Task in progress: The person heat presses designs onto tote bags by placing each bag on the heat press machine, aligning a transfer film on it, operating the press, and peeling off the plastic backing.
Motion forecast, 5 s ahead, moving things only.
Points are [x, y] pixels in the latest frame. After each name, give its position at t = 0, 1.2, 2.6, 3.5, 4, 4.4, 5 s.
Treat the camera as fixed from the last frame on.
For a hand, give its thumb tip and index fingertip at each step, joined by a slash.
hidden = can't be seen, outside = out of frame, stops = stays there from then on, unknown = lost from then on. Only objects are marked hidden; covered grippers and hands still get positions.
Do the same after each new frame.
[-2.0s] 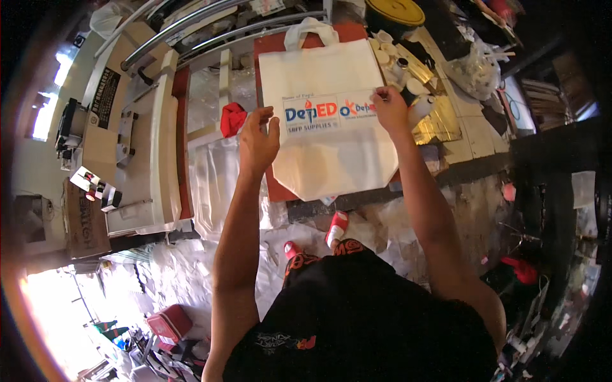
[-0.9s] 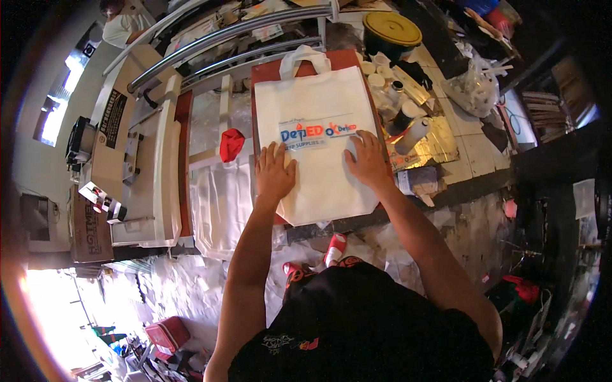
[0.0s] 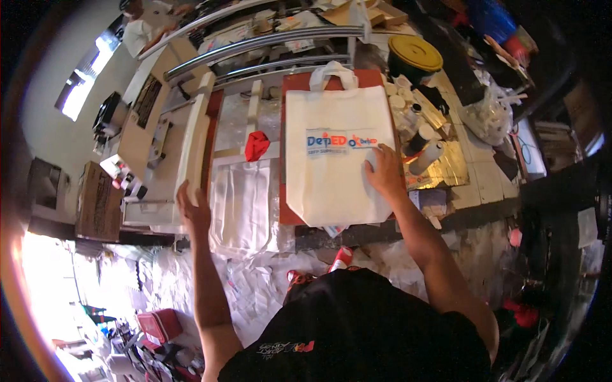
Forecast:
left hand: [198, 190]/[189, 180] [277, 168]/[273, 154] [331, 147]/[329, 147] [329, 151]/[328, 150] [312, 160]/[311, 150] stops
right hand: [370, 163]/[377, 148] [361, 163]/[364, 145] [352, 153]/[352, 148] [357, 158]/[358, 153] [379, 163]/[385, 153] stops

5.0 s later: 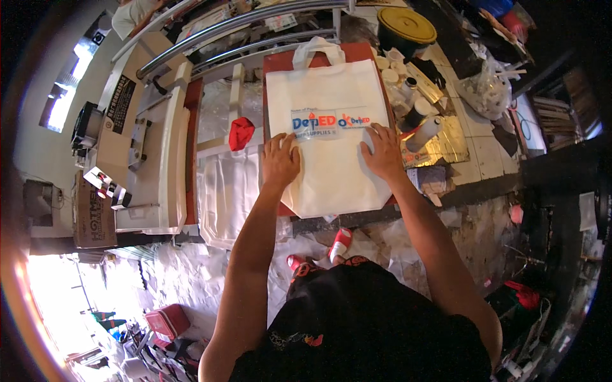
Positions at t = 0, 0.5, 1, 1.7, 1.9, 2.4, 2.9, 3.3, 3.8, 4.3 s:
right hand: [365, 145]/[372, 128] [365, 144]/[372, 129] [365, 145]/[371, 128] [350, 151]/[346, 137] [347, 151]/[342, 140] [338, 144]/[344, 134] [320, 198]/[328, 193] [350, 142]/[351, 134] [344, 140]/[347, 140] [338, 157]/[342, 151]

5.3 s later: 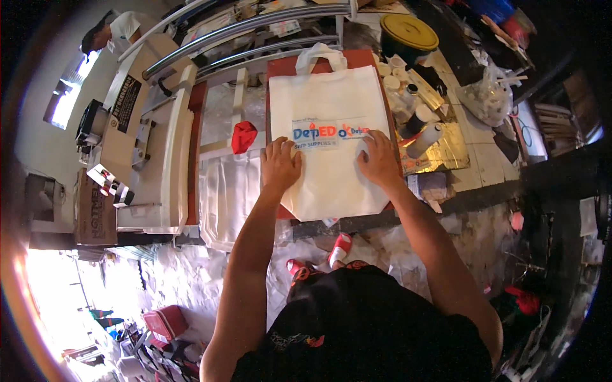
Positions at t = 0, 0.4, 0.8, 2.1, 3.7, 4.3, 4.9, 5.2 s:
sliding heat press head with control panel: [142, 146] [142, 146] [142, 146] [150, 140] [300, 134] [315, 99] [324, 103] [324, 103]
left hand: [297, 155]/[292, 142] [297, 154]/[292, 138] [297, 154]/[292, 137] [146, 193]/[139, 189] [266, 284]/[249, 271] [279, 353]/[279, 355] [272, 351]/[277, 349] [279, 361]/[283, 361]
right hand: [363, 154]/[367, 138] [363, 153]/[367, 136] [363, 153]/[367, 134] [370, 155]/[374, 138] [322, 193]/[315, 168] [335, 173]/[340, 159] [216, 241]/[218, 230] [181, 179]/[185, 171]

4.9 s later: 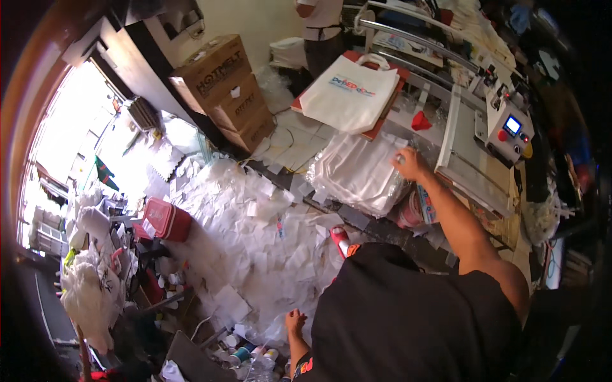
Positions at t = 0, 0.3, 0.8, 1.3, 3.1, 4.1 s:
translucent plastic backing film: [352, 88] [352, 88] [352, 88] [352, 88] [251, 192] [232, 197]
left hand: [296, 309]/[300, 310] [292, 324]/[292, 327] [280, 278]/[280, 283] [277, 298]/[280, 302] [240, 202]/[241, 200] [212, 204]/[211, 204]
right hand: [395, 160]/[400, 156] [385, 107]/[389, 106] [336, 84]/[339, 81] [369, 78]/[371, 77] [242, 174]/[241, 170] [228, 158]/[229, 155]

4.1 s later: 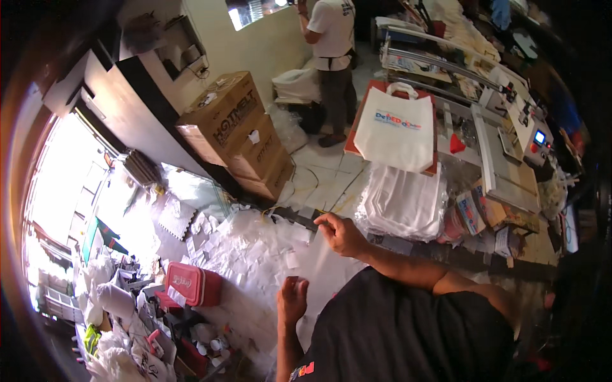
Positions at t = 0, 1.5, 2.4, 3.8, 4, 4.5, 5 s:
translucent plastic backing film: [320, 265] [322, 253] [316, 263] hidden hidden hidden hidden
blank white tote bag: [402, 202] [402, 202] [402, 202] [402, 202] [410, 202] [423, 206] [399, 206]
left hand: [303, 281]/[298, 280] [269, 275]/[268, 267] [270, 295]/[265, 285] [295, 315]/[300, 316] [330, 315]/[331, 320] [332, 283]/[326, 287] [326, 299]/[329, 302]
right hand: [320, 227]/[318, 223] [347, 198]/[344, 195] [346, 217]/[335, 203] [417, 219]/[420, 218] [425, 219]/[433, 219] [432, 212]/[436, 215] [388, 223]/[384, 222]

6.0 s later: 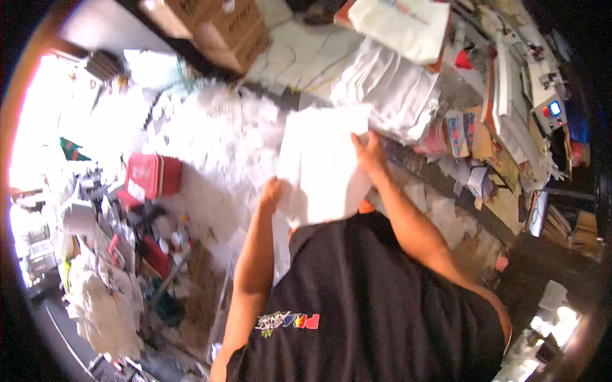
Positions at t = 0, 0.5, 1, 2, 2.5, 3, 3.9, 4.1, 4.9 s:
blank white tote bag: [323, 164] [357, 117] [408, 78] outside outside [393, 20] stops
left hand: [285, 181]/[288, 183] [341, 146]/[334, 154] [380, 91]/[372, 96] outside outside [354, 5]/outside [363, 1]/outside [346, 12]/[340, 5] [312, 10]/[319, 9]
right hand: [351, 135]/[362, 134] [353, 140]/[351, 139] [427, 86]/[417, 96] [496, 12]/[504, 12] outside [432, 44]/[432, 37] [416, 29]/[426, 23] [434, 54]/[442, 55] [439, 84]/[437, 86]

